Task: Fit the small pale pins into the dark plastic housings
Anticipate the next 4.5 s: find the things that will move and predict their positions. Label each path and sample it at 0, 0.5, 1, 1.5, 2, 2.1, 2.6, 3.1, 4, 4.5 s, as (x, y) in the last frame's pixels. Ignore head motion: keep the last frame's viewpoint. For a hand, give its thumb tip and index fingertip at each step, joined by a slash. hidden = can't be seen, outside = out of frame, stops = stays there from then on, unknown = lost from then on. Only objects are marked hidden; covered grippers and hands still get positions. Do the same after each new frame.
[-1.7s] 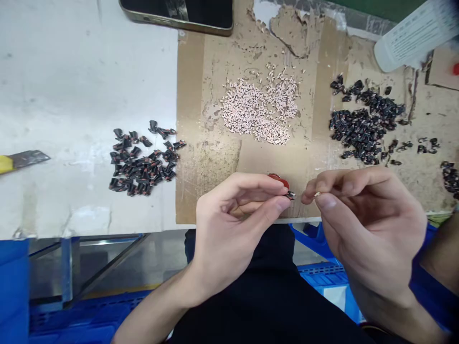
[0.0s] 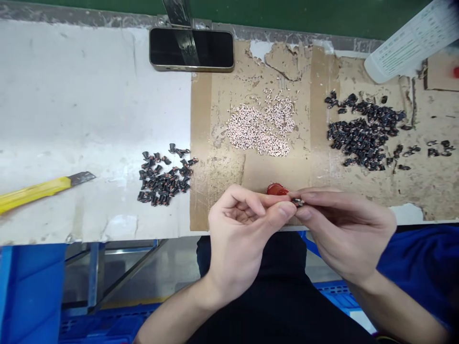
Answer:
dark plastic housing: (298, 203) (311, 199) hidden hidden hidden hidden hidden hidden hidden hidden
dark plastic housing: hidden hidden hidden (202, 165) hidden hidden hidden hidden (267, 196) (288, 207)
left hand: (299, 205)/(268, 218) (322, 209)/(288, 193) (196, 167)/(201, 166) (198, 169)/(206, 156) (236, 170)/(243, 162) (252, 169)/(261, 160) (279, 181)/(288, 180) (290, 193)/(300, 198) (262, 196)/(271, 191) (285, 206)/(292, 205)
right hand: (285, 215)/(307, 200) (304, 204)/(321, 191) (348, 140)/(337, 135) (266, 133)/(256, 140) (277, 132)/(275, 121) (278, 141)/(283, 122) (284, 193)/(298, 158) (295, 194)/(297, 193) (299, 205)/(299, 204) (296, 209)/(297, 210)

